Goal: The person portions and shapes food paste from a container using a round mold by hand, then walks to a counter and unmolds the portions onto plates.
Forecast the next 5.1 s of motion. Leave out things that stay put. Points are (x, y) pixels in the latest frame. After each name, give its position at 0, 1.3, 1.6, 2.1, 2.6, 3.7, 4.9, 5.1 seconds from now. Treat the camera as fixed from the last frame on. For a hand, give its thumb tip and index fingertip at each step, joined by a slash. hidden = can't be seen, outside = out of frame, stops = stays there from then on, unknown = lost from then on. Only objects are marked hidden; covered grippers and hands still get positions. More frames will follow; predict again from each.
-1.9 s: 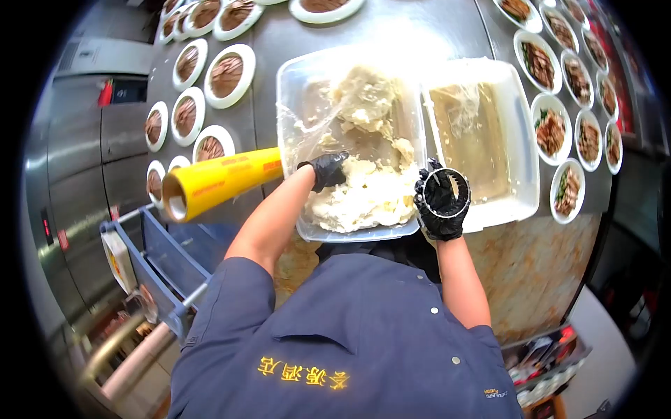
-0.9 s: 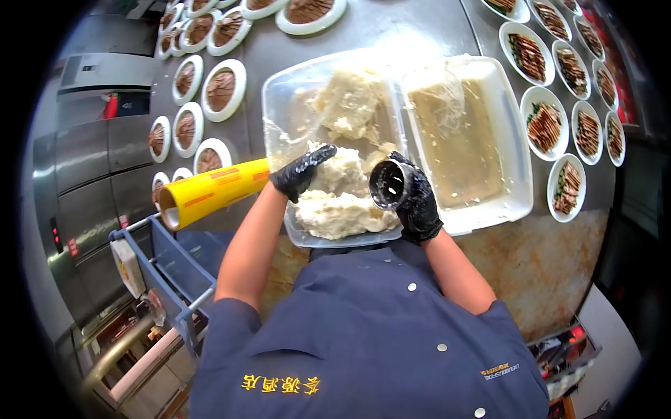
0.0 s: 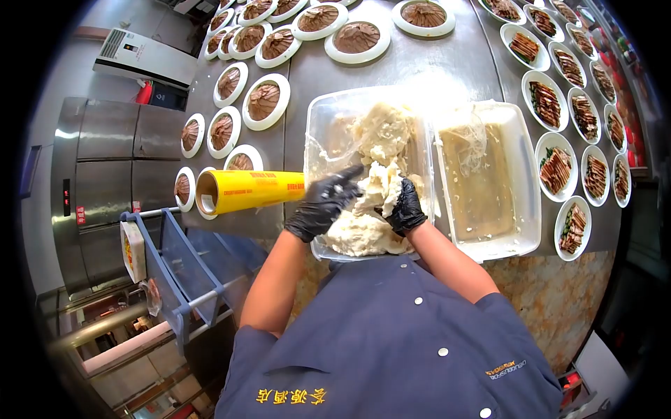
round metal ring mold: (388, 197) (381, 207) (385, 203) (388, 204) (388, 198) (466, 216) (381, 198) (385, 201)
portion of white food paste: (380, 188) (379, 193) (381, 193) (388, 196) (389, 197) (468, 216) (380, 199) (385, 204)
left hand: (359, 194)/(360, 171) (395, 211)/(369, 160) (391, 206)/(381, 169) (384, 185)/(385, 160) (385, 196)/(393, 179) (405, 183)/(410, 168) (371, 170)/(381, 165) (374, 171)/(380, 169)
right hand: (382, 183)/(374, 172) (391, 177)/(364, 181) (389, 180)/(370, 176) (396, 176)/(379, 182) (382, 191)/(380, 184) (485, 203)/(462, 188) (378, 200)/(374, 174) (383, 201)/(376, 176)

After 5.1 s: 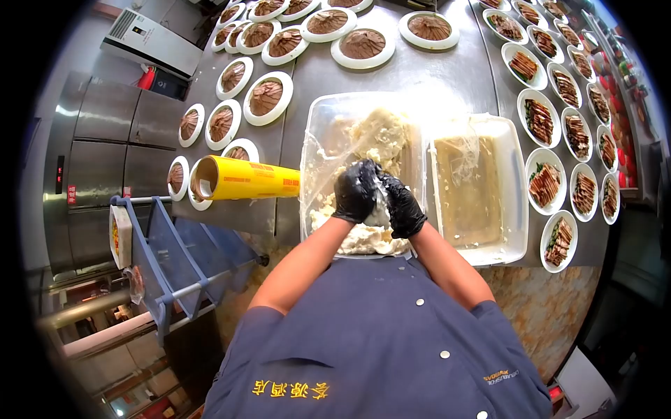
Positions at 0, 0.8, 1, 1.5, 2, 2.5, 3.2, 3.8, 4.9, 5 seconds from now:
round metal ring mold: (379, 201) (384, 197) (382, 204) (382, 207) (380, 204) (389, 206) (386, 205) (377, 210) (386, 188) (377, 188)
portion of white food paste: (379, 203) (384, 197) (382, 206) (380, 208) (378, 194) (389, 206) (382, 209) (376, 211) (385, 180) (375, 181)
left hand: (371, 170)/(376, 169) (378, 169)/(384, 159) (379, 180)/(387, 162) (375, 166)/(373, 151) (387, 196)/(378, 157) (382, 209)/(380, 170) (412, 187)/(411, 147) (376, 183)/(380, 168) (380, 198)/(387, 189) (382, 193)/(389, 183)
right hand: (377, 201)/(371, 177) (383, 195)/(376, 180) (377, 200)/(371, 184) (376, 221)/(376, 191) (381, 190)/(372, 189) (377, 217)/(379, 192) (372, 198)/(367, 182) (371, 220)/(366, 198) (375, 205)/(374, 191) (377, 200)/(373, 187)

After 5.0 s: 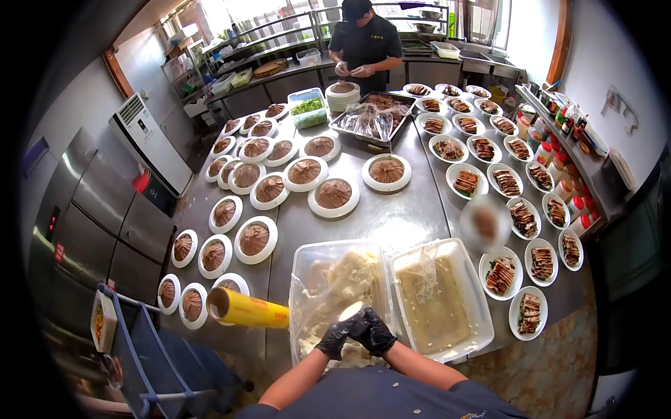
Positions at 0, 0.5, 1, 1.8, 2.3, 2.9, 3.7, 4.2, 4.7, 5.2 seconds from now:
round metal ring mold: (353, 316) (355, 325) (355, 325) (385, 326) (353, 330) (355, 346) outside hidden hidden hidden
portion of white food paste: (351, 311) hidden hidden (384, 324) (347, 328) (348, 343) outside hidden hidden hidden
left hand: (357, 320)/(362, 312) (357, 323)/(357, 308) (348, 310)/(349, 305) (348, 322)/(343, 309) (388, 335)/(386, 299) (336, 350)/(336, 313) outside unknown
right hand: (354, 325)/(350, 316) (361, 309)/(346, 315) (362, 311)/(350, 305) (373, 330)/(370, 313) (353, 328)/(346, 315) (363, 330)/(355, 326) outside unknown

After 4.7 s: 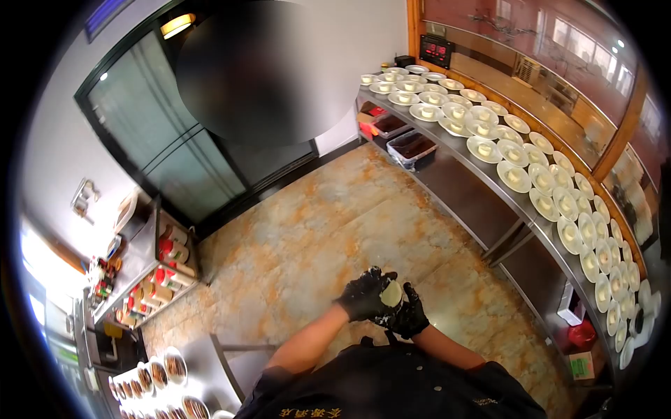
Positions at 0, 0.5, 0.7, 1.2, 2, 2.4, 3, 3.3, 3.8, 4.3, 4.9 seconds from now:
round metal ring mold: (390, 296) (340, 178) (323, 165) (354, 99) (405, 53) (418, 61) stops
portion of white food paste: (390, 294) (335, 186) (318, 174) (352, 107) (406, 57) (419, 65) (420, 69) stops
left hand: (391, 306)/(391, 275) (347, 183)/(337, 170) (330, 167)/(320, 159) (357, 100)/(353, 97) (406, 56)/(406, 52) (419, 63)/(419, 59) stops
right hand: (407, 284)/(379, 284) (460, 194)/(449, 191) (433, 139)/(424, 137) (431, 107)/(427, 108) (418, 103)/(416, 99) (397, 86)/(398, 85) (393, 77)/(394, 79) (394, 78)/(395, 79) (394, 83)/(395, 83) (392, 84)/(393, 84) (387, 84)/(388, 82)

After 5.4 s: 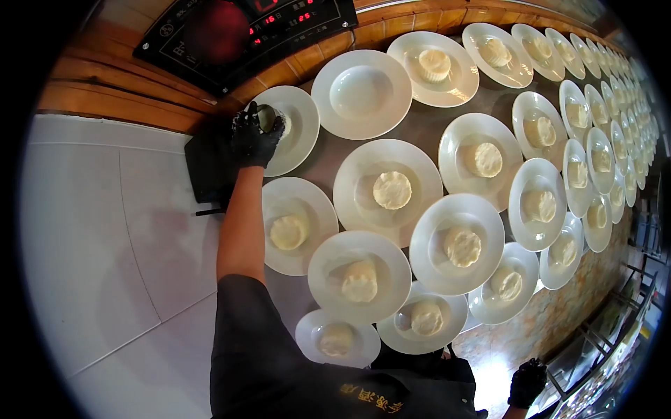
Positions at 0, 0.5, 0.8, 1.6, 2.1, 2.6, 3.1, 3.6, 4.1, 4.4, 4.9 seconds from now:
round metal ring mold: (265, 118) (266, 119) (263, 117) (550, 361) (575, 390) (608, 367) (606, 379) (625, 358) (625, 359) (625, 360) hidden
left hand: (280, 120)/(255, 104) (281, 120)/(255, 104) (278, 116)/(254, 101) (545, 370)/(570, 332) (570, 400)/(591, 387) (615, 365)/(617, 363) (631, 328)/(630, 331) (625, 277)/(623, 272) (642, 311)/(643, 310) unknown
right hand: (545, 367)/(539, 364) (550, 366)/(545, 365) (551, 362)/(545, 361) (566, 344)/(551, 329) (580, 383)/(583, 373) (606, 366)/(612, 360) (609, 375)/(612, 368) (625, 359)/(629, 352) (624, 360)/(627, 356) (627, 356)/(627, 356) unknown

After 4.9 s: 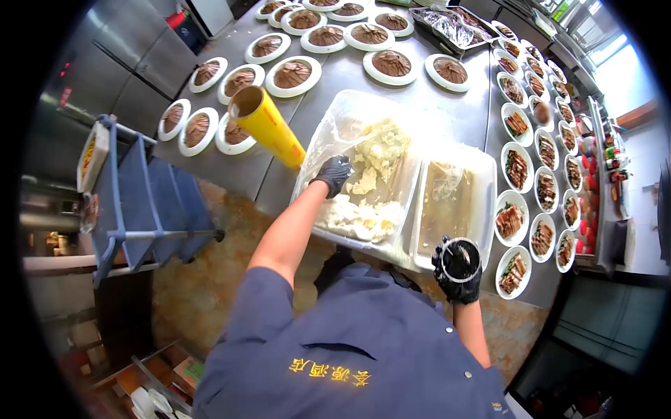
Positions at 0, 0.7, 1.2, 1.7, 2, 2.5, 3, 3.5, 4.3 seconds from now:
round metal ring mold: (460, 261) (463, 256) (462, 246) (460, 252) (461, 258) (454, 264) (457, 273) (451, 261) (380, 182)
portion of white food paste: hidden hidden hidden hidden hidden hidden (402, 207) (398, 213) (382, 172)
left hand: (350, 169)/(346, 160) (384, 167)/(389, 146) (380, 179)/(386, 173) (364, 188)/(364, 185) (360, 192)/(362, 189) (394, 206)/(388, 211) (403, 215)/(399, 212) (395, 218)/(399, 210) (368, 172)/(381, 160)
right hand: (467, 249)/(452, 242) (475, 249)/(459, 238) (476, 238)/(454, 225) (474, 247)/(459, 233) (477, 253)/(465, 241) (472, 261)/(461, 248) (475, 270)/(464, 258) (471, 256)/(456, 244) (360, 178)/(369, 158)

